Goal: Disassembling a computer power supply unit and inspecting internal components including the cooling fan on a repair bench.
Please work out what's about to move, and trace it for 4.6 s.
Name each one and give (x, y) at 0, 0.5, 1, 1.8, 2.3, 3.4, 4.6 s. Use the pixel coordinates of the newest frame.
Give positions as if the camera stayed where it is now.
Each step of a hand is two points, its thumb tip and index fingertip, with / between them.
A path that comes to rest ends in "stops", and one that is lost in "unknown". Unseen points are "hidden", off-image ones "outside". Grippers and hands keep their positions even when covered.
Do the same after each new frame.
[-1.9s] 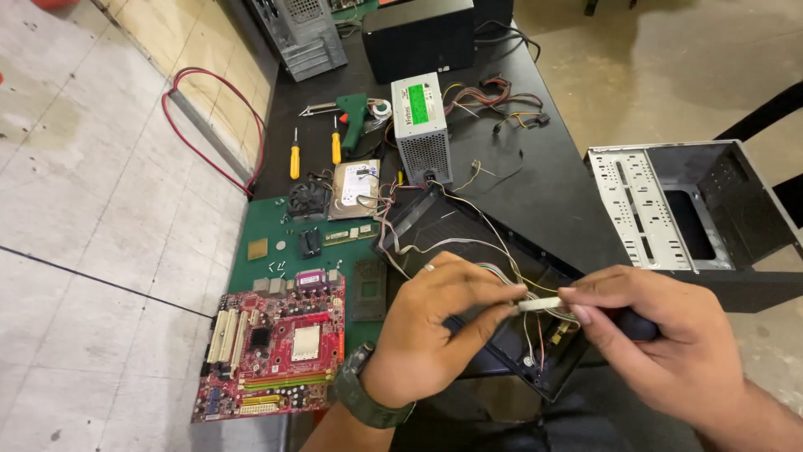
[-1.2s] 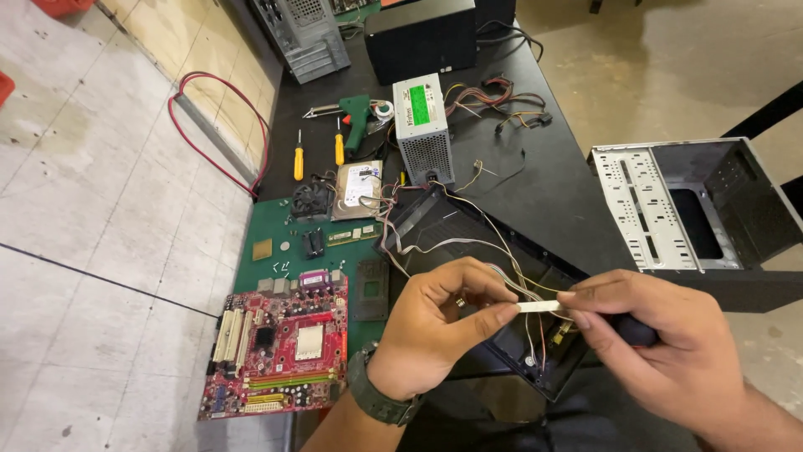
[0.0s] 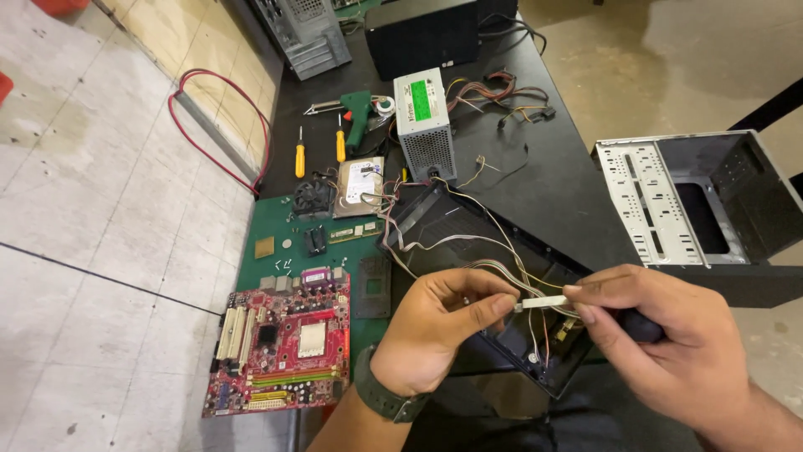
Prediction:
small white plastic bracket: (543, 301) (538, 306) (538, 306) (531, 309) (517, 303) (525, 307) (262, 243)
large screwdriver with black and orange handle: (640, 326) (633, 335) (630, 335) (617, 339) (602, 338) (613, 344) hidden
left hand: (510, 300)/(514, 295) (514, 302)/(506, 304) (515, 307)/(514, 299) (506, 304)/(503, 304) (491, 297)/(500, 287) (494, 306)/(505, 295) (262, 256)/(255, 256)
right hand: (581, 310)/(573, 304) (575, 315)/(568, 310) (572, 315)/(566, 310) (565, 322)/(559, 315) (551, 318)/(547, 313) (560, 320)/(554, 316) unknown

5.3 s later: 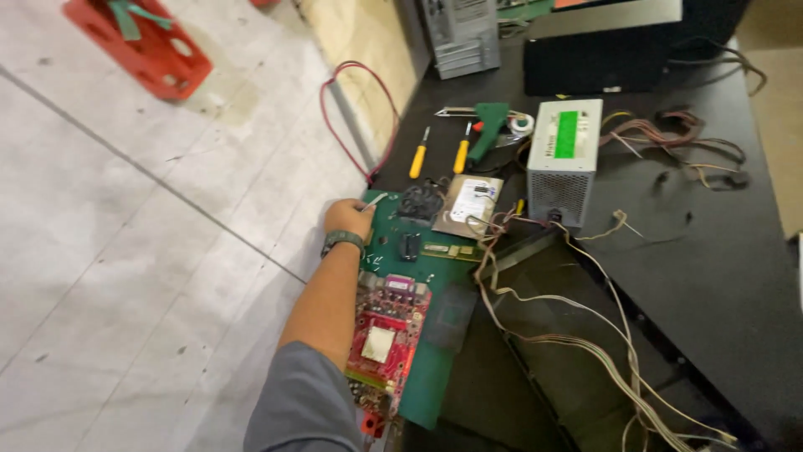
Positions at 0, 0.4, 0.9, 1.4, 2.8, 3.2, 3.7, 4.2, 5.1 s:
small white plastic bracket: (375, 200) (391, 209) stops
black computer case front panel with wires: (596, 345) (596, 345) (596, 345) (580, 346) (589, 349) (594, 355) (604, 361) (609, 364) (614, 367)
small green port board with ribbon cable: (666, 451) (666, 451) (666, 451) (644, 402) outside (779, 441) hidden hidden (639, 226)
left hand: (373, 207)/(366, 207) (363, 199)/(363, 204) (592, 421)/(596, 406) (583, 415)/(569, 415) (577, 411)/(557, 416) (572, 412)/(557, 416) (572, 410)/(553, 414) (578, 411)/(557, 417) (571, 410)/(569, 407)

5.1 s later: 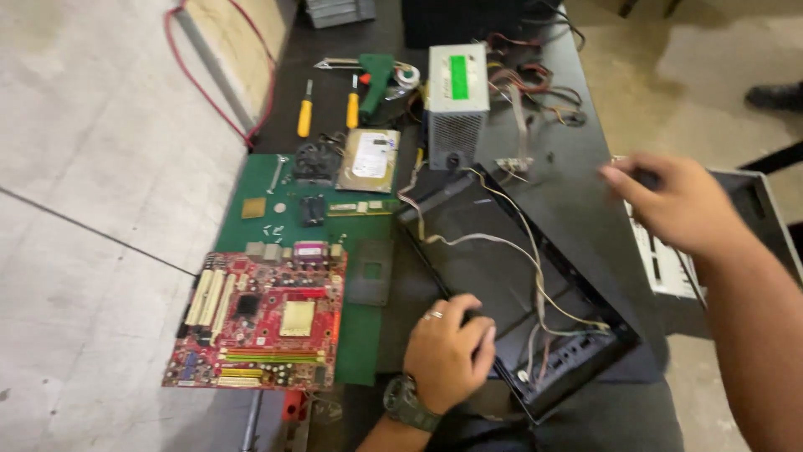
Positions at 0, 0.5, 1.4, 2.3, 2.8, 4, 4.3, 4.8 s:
large screwdriver with black and orange handle: (646, 180) (690, 238) (778, 356) (765, 376) (765, 382) (771, 414) (749, 389) (739, 370)
left hand: (491, 330)/(488, 329) (602, 438)/(624, 390) (444, 249)/(447, 237) (472, 186)/(472, 194) (487, 160)/(490, 167) (607, 226)/(635, 204) (416, 310)/(433, 333) (466, 355)/(480, 354)

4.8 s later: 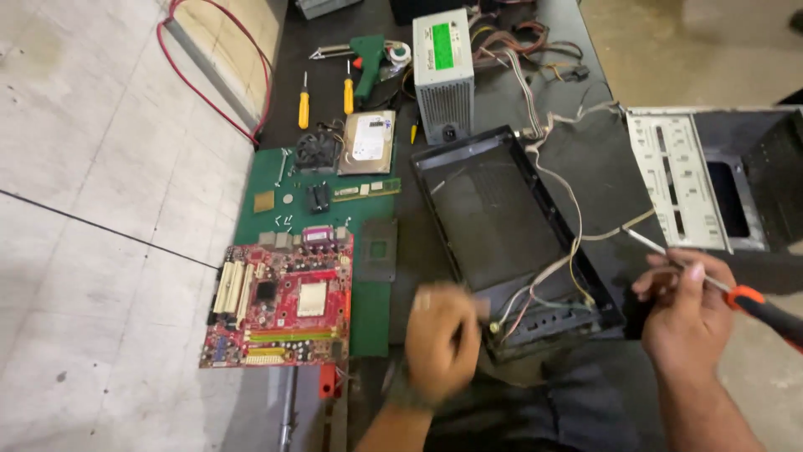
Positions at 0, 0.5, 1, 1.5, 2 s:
large screwdriver with black and orange handle: (765, 311) (787, 187) (657, 138) (677, 253) (724, 248)
left hand: (469, 313)/(484, 312) (455, 275)/(461, 261) (459, 288)/(468, 283) (485, 299)/(487, 291) (467, 293)/(476, 277)
right hand: (697, 264)/(677, 259) (735, 176)/(715, 232) (596, 164)/(587, 211) (652, 251)/(634, 233) (750, 250)/(730, 235)

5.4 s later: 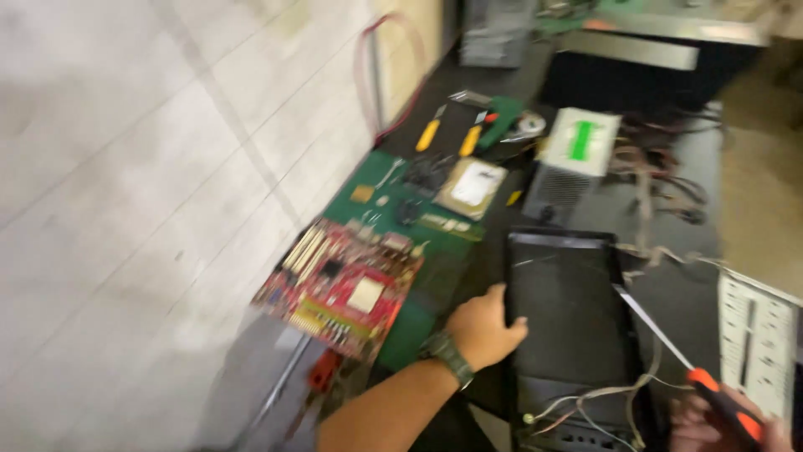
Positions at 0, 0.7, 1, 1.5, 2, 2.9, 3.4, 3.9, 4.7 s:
black computer case front panel with wires: (571, 339) (536, 341) (588, 349) outside outside outside outside stops
large screwdriver with black and orange handle: (721, 402) (762, 424) outside outside outside outside outside outside outside
grey power supply unit with fan and green label: (571, 163) (571, 163) (571, 163) (571, 163) (571, 163) (571, 163) (571, 163) (565, 157) (549, 186)
left hand: (524, 322)/(501, 286) (509, 325)/(499, 283) (572, 314)/(571, 279) outside outside outside (610, 172)/(619, 156) (611, 176)/(561, 122) (551, 175)/(513, 154)
right hand: (773, 419)/(709, 389) outside/(772, 414) outside outside outside outside outside outside outside

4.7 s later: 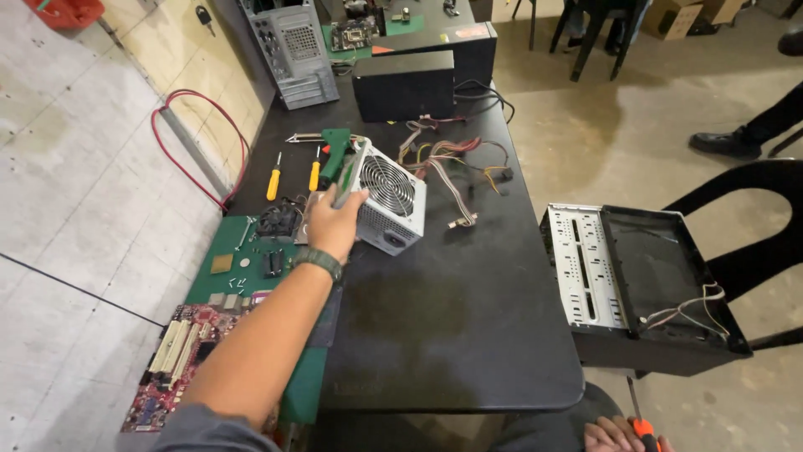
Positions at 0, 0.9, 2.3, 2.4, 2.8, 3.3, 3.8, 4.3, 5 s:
large screwdriver with black and orange handle: (644, 431) (747, 436) (452, 69) (443, 49) (460, 131) (483, 147) (420, 132) (563, 348) (518, 389)
small green port board with ribbon cable: (463, 221) (463, 221) (453, 96) (435, 87) (414, 131) (398, 152) (405, 157) stops
grey power supply unit with fan and green label: (383, 197) (415, 270) (419, 275) (420, 276) (423, 280) (423, 279) (421, 277) (423, 295) (433, 316)
left hand: (364, 192)/(335, 183) (379, 295)/(359, 275) (383, 300)/(356, 280) (385, 303)/(354, 280) (382, 300)/(362, 278) (384, 299)/(359, 277) (388, 308)/(358, 276) (382, 322)/(363, 300) (412, 349)/(382, 318)
right hand: (664, 438)/(644, 438) (778, 407)/(754, 411) (426, 85)/(447, 91) (423, 58)/(438, 75) (412, 141)/(426, 134) (412, 166)/(410, 155) (397, 140)/(400, 127) (529, 344)/(525, 337) (480, 380)/(470, 327)

